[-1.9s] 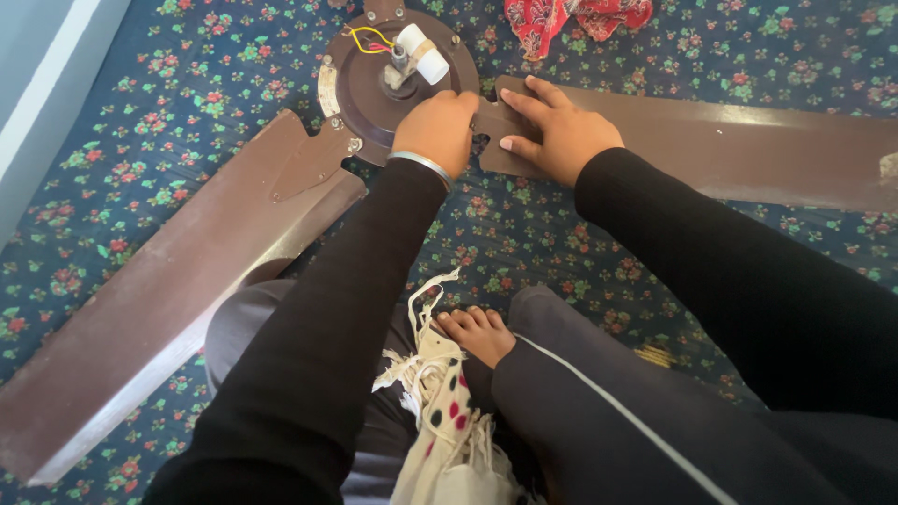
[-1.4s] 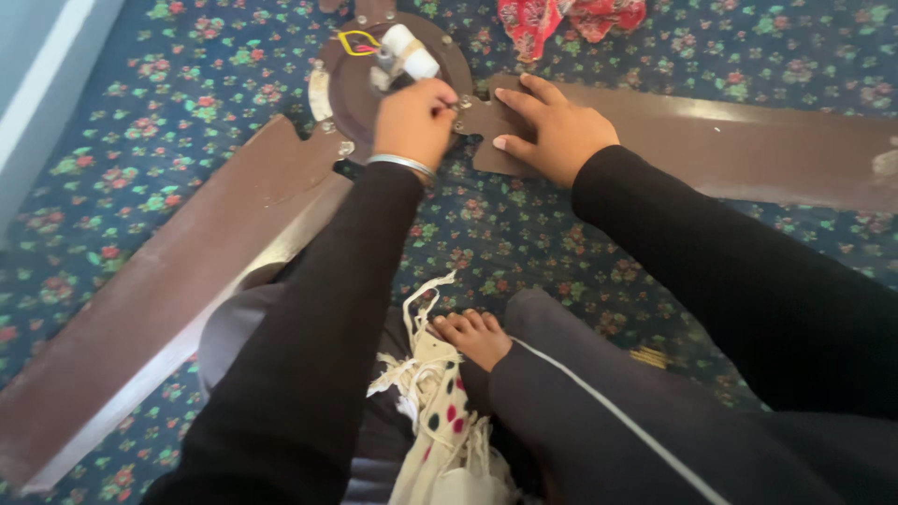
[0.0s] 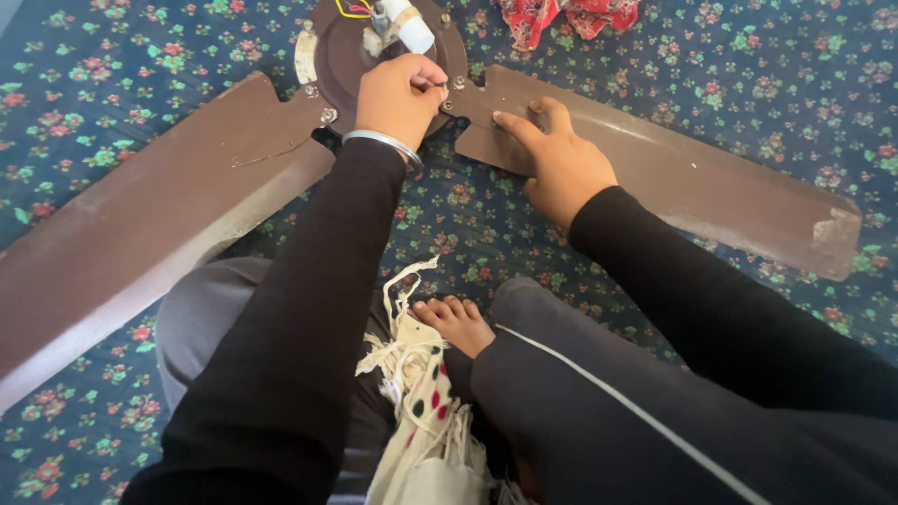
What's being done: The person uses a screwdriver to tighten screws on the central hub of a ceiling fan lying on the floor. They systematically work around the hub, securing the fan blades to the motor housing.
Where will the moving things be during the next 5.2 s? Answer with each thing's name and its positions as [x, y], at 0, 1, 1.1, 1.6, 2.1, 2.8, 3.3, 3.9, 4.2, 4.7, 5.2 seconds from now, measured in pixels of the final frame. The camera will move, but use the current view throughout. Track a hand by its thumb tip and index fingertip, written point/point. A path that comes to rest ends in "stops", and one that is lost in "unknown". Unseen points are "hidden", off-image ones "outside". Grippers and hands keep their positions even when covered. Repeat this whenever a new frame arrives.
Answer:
yellow screwdriver: hidden [556, 184] [556, 138] [482, 258] [471, 101] [457, 68] [449, 52] [454, 64] [453, 65] [462, 61] [457, 69]
left hand: [441, 88]/[438, 78] [400, 62]/[403, 60] [397, 62]/[400, 61] [406, 73]/[402, 64] [372, 50]/[370, 38] [407, 77]/[411, 80] [410, 74]/[412, 81] [412, 78]/[413, 86] stops
right hand: [540, 185]/[501, 117] [552, 107]/[546, 78] [571, 64]/[560, 52] [502, 221]/[496, 196] [490, 112]/[491, 93] [454, 56]/[479, 51] [453, 16]/[485, 46] [447, 47]/[471, 32] [447, 50]/[464, 29] [451, 41]/[476, 28] [453, 54]/[474, 37]

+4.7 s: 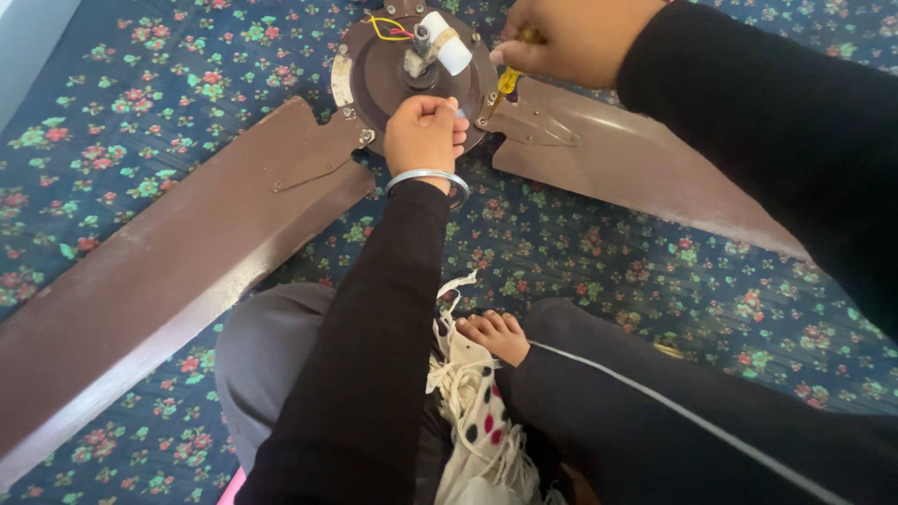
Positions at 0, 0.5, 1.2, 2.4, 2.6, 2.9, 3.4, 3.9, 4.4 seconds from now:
yellow screwdriver: [509, 79] [502, 86] [472, 55] [521, 68] [534, 46] [537, 42] [538, 45] [535, 51] [531, 58]
left hand: [453, 100]/[453, 110] [455, 99]/[454, 109] [451, 97]/[451, 102] [387, 87]/[387, 78] [437, 66]/[436, 59] [460, 72]/[460, 67] [474, 88]/[470, 85] stops
right hand: [500, 59]/[521, 44] [500, 71]/[517, 53] [445, 26]/[491, 43] [539, 43]/[541, 60] [544, 33]/[550, 36] [540, 7]/[549, 26] [541, 6]/[549, 30] [532, 9]/[544, 32] [527, 17]/[539, 39]

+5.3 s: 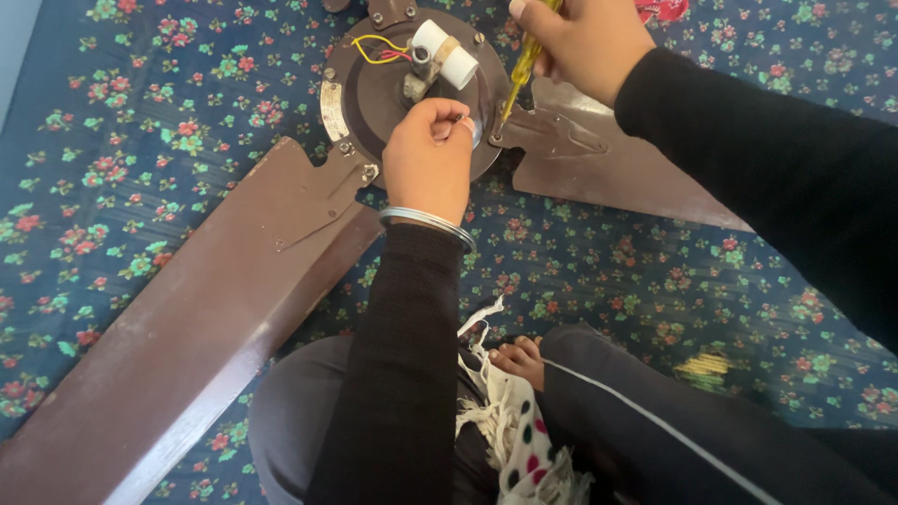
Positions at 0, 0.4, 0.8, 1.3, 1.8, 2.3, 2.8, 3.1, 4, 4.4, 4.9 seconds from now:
yellow screwdriver: [523, 67] [523, 70] [528, 71] [526, 74] [523, 72] [524, 71] [521, 72] [512, 72] [486, 75] [481, 82] [541, 61]
right hand: [523, 12]/[526, 28] [520, 17]/[526, 34] [524, 10]/[531, 38] [527, 16]/[531, 44] [520, 19]/[525, 45] [527, 18]/[522, 36] [516, 15]/[525, 44] [503, 25]/[530, 65] [455, 46]/[482, 48] [448, 61]/[482, 56] [549, 14]/[550, 44]

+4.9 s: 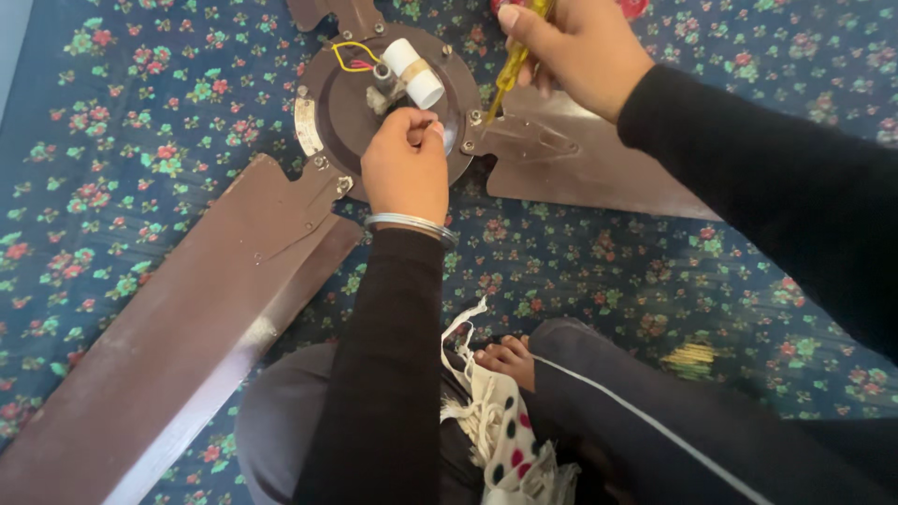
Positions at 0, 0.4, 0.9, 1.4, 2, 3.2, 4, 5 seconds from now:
yellow screwdriver: [511, 67] [497, 86] [493, 80] [501, 55] [494, 83] [527, 112] stops
left hand: [434, 126]/[430, 120] [438, 125]/[434, 120] [437, 125]/[433, 118] [439, 132]/[433, 121] [445, 128]/[439, 120] [477, 151]/[476, 137] [487, 151]/[477, 146] [480, 145]/[476, 135]
right hand: [514, 22]/[518, 50] [491, 47]/[510, 60] [484, 37]/[505, 68] outside/[505, 31] [485, 45]/[510, 55] [527, 56]/[538, 90] [534, 54]/[538, 82] [533, 62]/[537, 90]

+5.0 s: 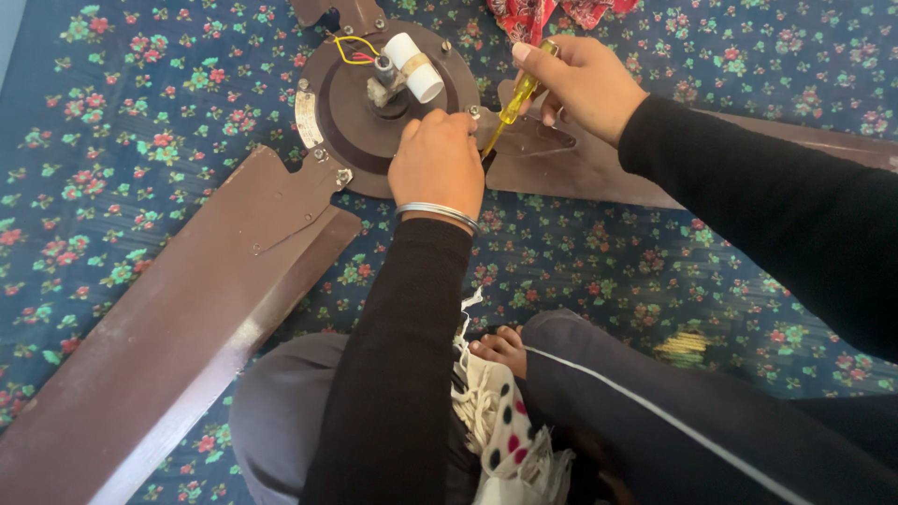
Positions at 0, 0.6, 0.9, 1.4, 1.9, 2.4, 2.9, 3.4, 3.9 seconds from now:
yellow screwdriver: [515, 104] [515, 106] [513, 107] [511, 108] [536, 137] [498, 105] [492, 105] [488, 106] [491, 95]
right hand: [523, 56]/[527, 84] [522, 57]/[528, 87] [519, 63]/[530, 90] [519, 65]/[526, 92] [506, 82]/[522, 111] [501, 74]/[507, 68] [493, 82]/[502, 71] [483, 86]/[496, 70] [498, 80]/[492, 50]

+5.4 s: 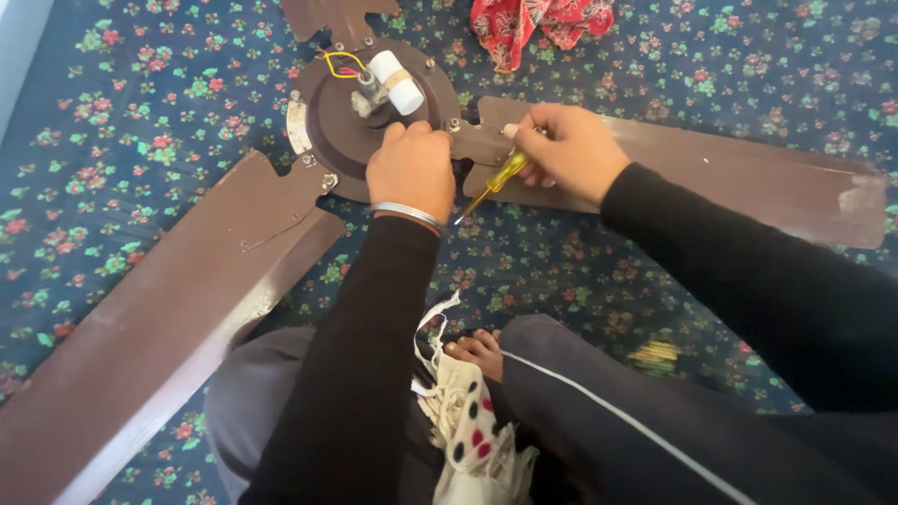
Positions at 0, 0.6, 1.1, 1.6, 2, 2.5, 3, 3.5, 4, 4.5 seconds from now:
yellow screwdriver: [505, 173] [516, 156] [516, 158] [515, 155] [516, 156] [514, 157] [516, 158] [515, 162] stops
left hand: [439, 153]/[441, 155] [457, 150]/[453, 148] [452, 155]/[460, 134] [447, 150]/[442, 153] [464, 151]/[444, 145] [446, 148]/[446, 146] [441, 153]/[441, 152] [444, 155]/[448, 154] [456, 150]/[457, 149] [454, 166]/[455, 158]
right hand: [514, 130]/[526, 150] [533, 121]/[538, 140] [531, 124]/[539, 139] [530, 123]/[538, 138] [530, 124]/[537, 139] [532, 124]/[538, 139] [530, 126]/[538, 141] [534, 134]/[542, 148] stops

